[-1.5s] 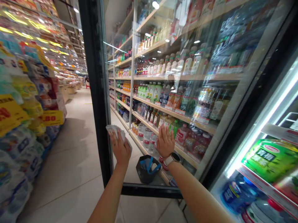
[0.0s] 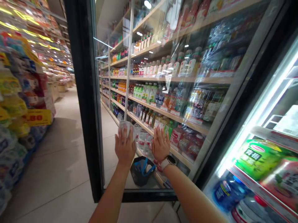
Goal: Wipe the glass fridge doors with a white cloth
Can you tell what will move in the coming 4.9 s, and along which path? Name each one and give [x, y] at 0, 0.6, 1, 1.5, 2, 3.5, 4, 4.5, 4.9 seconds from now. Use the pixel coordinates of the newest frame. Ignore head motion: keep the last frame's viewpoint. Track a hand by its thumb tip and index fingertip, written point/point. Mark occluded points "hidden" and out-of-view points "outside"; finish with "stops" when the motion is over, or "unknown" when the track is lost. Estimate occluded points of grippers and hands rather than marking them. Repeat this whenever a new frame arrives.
white cloth: [126, 131] [147, 135] [115, 136] [148, 137] [103, 136] [149, 134] [114, 135] [143, 132] [108, 136]
left hand: [133, 139]/[131, 129] [149, 144]/[150, 134] [121, 143]/[119, 133] [150, 146]/[152, 136] [113, 142]/[107, 131] [153, 144]/[156, 135] [123, 142]/[116, 131] [146, 141]/[149, 132] [119, 142]/[110, 131]

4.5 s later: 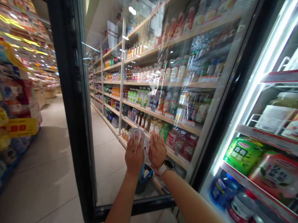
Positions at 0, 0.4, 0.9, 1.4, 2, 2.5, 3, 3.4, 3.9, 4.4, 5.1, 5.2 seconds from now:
white cloth: [137, 137] [101, 144] [138, 138] [107, 138] [110, 138] [147, 142] [95, 142] [144, 142] [94, 143] [142, 137] [129, 137] [145, 141]
left hand: [140, 146]/[143, 136] [112, 149]/[103, 139] [143, 146]/[146, 137] [117, 146]/[110, 134] [117, 145]/[111, 133] [150, 149]/[152, 140] [105, 148]/[99, 136] [148, 150]/[149, 140] [105, 148]/[97, 137] [148, 148]/[150, 138] [138, 147]/[134, 136] [148, 148]/[148, 138]

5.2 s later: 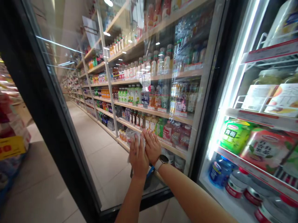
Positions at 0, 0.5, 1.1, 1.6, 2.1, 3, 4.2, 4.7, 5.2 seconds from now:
white cloth: [137, 141] [83, 151] [129, 142] [98, 151] [125, 142] [129, 139] [88, 154] [139, 141] [84, 156]
left hand: [142, 147]/[139, 137] [98, 155]/[87, 147] [136, 150]/[136, 141] [110, 155]/[99, 147] [131, 149]/[132, 140] [136, 148]/[137, 139] [100, 157]/[91, 150] [144, 149]/[143, 140] [98, 158]/[86, 151]

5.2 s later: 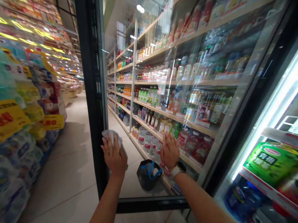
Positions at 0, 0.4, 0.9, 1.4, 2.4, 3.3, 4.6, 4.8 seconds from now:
white cloth: [112, 140] [156, 136] [111, 138] [157, 137] [161, 136] [148, 137] [142, 135] [114, 138]
left hand: [121, 146]/[115, 136] [158, 144]/[160, 135] [120, 145]/[115, 136] [159, 146]/[162, 136] [163, 146]/[166, 136] [153, 145]/[154, 135] [143, 145]/[146, 136] [120, 146]/[119, 137]

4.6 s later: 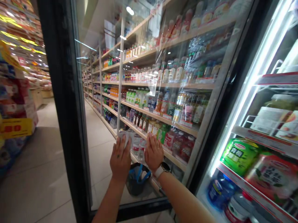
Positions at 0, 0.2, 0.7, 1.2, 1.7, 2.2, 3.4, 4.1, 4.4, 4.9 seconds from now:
white cloth: [125, 139] [92, 145] [145, 142] [91, 147] [141, 139] [87, 143] [122, 142] [90, 147] [136, 142] [106, 145]
left hand: [126, 150]/[129, 140] [101, 153]/[98, 143] [148, 152]/[151, 143] [102, 154]/[95, 144] [146, 148]/[147, 138] [97, 150]/[89, 138] [129, 149]/[127, 138] [99, 152]/[92, 142] [141, 149]/[140, 140] [111, 153]/[109, 143]

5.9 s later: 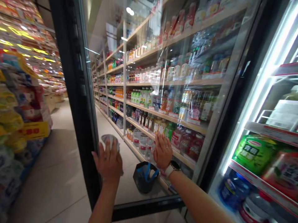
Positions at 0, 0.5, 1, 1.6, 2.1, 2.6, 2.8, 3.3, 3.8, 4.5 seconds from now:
white cloth: [110, 144] [150, 139] [105, 145] [149, 140] [104, 146] [148, 139] [134, 139] [128, 141] [121, 140] [149, 139]
left hand: [116, 151]/[114, 141] [153, 148]/[154, 138] [113, 151]/[110, 142] [154, 148]/[157, 139] [111, 153]/[108, 143] [153, 147]/[155, 137] [139, 146]/[140, 137] [135, 148]/[132, 138] [130, 147]/[129, 137] [152, 147]/[153, 137]

